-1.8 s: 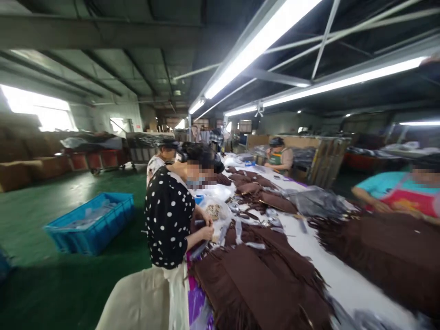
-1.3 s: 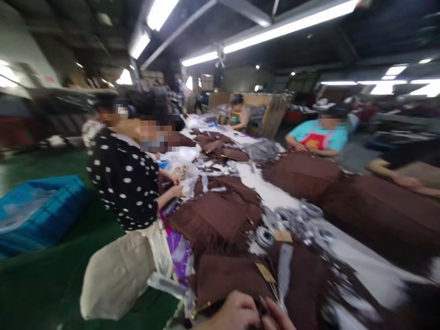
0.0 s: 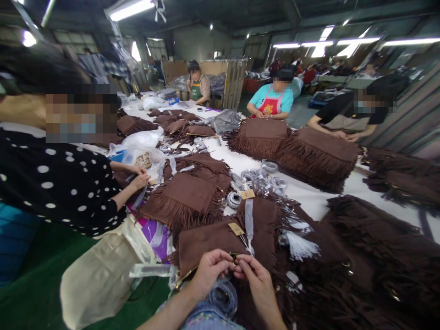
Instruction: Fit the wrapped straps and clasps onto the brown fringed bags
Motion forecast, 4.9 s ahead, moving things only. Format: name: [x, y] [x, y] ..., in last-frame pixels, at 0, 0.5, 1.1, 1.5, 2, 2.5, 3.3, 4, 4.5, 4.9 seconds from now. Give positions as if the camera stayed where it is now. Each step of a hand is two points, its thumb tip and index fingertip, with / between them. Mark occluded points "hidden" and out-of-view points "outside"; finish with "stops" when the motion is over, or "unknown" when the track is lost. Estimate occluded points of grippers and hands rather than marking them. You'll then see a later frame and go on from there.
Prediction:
left hand: [231, 264]/[232, 262] [225, 265]/[227, 247] [226, 265]/[229, 262] [231, 258]/[230, 262] [234, 264]/[234, 269] [236, 264]/[234, 269] [235, 264]/[234, 270] [235, 268]/[233, 277] [222, 275]/[229, 256] [205, 248]/[208, 251]
right hand: [239, 261]/[235, 259] [232, 264]/[237, 236] [233, 263]/[237, 236] [235, 257]/[236, 257] [238, 260]/[237, 265] [238, 259]/[237, 264] [237, 260]/[237, 265] [237, 266]/[236, 275] [242, 278]/[240, 280] [231, 297]/[232, 294]

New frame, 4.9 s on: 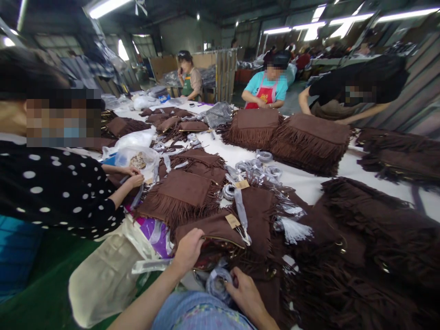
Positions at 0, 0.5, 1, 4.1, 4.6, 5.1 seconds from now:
brown fringed bag: [258, 218] [258, 218] [258, 218] [246, 216] [229, 190] [213, 227]
left hand: [201, 240]/[205, 243] [213, 242]/[216, 246] [170, 264]/[175, 259] [238, 208]/[238, 208] [229, 183]/[235, 183] [206, 235]/[221, 236]
right hand: [229, 284]/[230, 281] [216, 241]/[218, 242] [217, 271]/[217, 277] [264, 241]/[266, 238] [256, 248]/[254, 240] [281, 274]/[277, 276]

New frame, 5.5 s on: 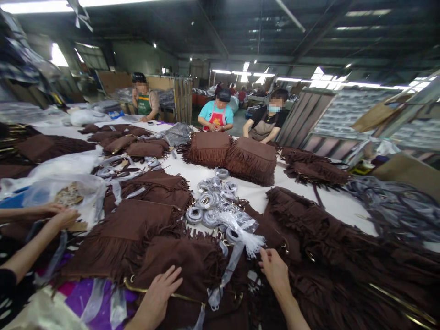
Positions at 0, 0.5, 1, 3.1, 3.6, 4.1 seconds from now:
brown fringed bag: [175, 268] [185, 257] stops
coiled plastic-wrapped strap: [195, 215] [195, 215] [195, 215] [204, 195] [194, 227] [181, 242]
left hand: [158, 298]/[184, 281] [218, 269]/[231, 253] [250, 263]/[260, 245] [205, 202]/[207, 201] [185, 223]/[192, 225] [168, 244]/[178, 244]
right hand: [263, 251]/[260, 256] [263, 251]/[261, 260] [274, 258]/[274, 270] unknown

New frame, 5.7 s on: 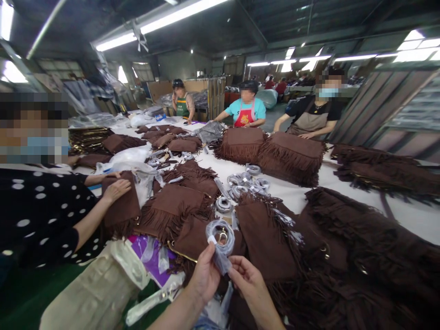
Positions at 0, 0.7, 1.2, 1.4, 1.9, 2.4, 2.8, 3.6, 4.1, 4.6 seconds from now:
brown fringed bag: [199, 244] [209, 245] [210, 249] [210, 250] [211, 251] [213, 251] [207, 251] [208, 257] [210, 256] [204, 249]
coiled plastic-wrapped strap: [220, 238] [277, 292] [253, 298] [244, 296] [252, 315] [246, 298] [246, 300] [233, 268] [244, 284] [237, 272]
left hand: [215, 240]/[220, 243] [234, 284]/[236, 267] [210, 266]/[212, 258] [207, 263]/[207, 263] [211, 247]/[211, 247] [215, 251]/[213, 251] [218, 263]/[219, 266] [218, 240]/[219, 241] [220, 228]/[221, 228] [225, 237]/[227, 238]
right hand: [227, 268]/[226, 267] [288, 283]/[288, 282] [279, 310]/[284, 329] [266, 311]/[265, 322] [245, 296]/[248, 304] [243, 276]/[247, 285] [244, 263]/[246, 270] [240, 249]/[241, 257] [248, 251]/[254, 259] [236, 246]/[231, 251]

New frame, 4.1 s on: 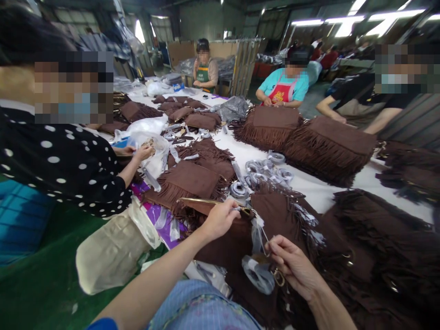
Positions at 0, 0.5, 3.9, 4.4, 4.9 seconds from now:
brown fringed bag: [219, 234] [214, 226] [231, 226] stops
coiled plastic-wrapped strap: [259, 273] [251, 260] [249, 285] stops
left hand: [238, 214]/[239, 214] [242, 223]/[244, 225] [245, 236]/[253, 238] [246, 239]/[252, 239] [247, 253]/[248, 257]
right hand: [269, 243]/[272, 251] [253, 235]/[246, 237] [257, 244]/[253, 245] [253, 244]/[250, 246] [267, 251]/[262, 251]

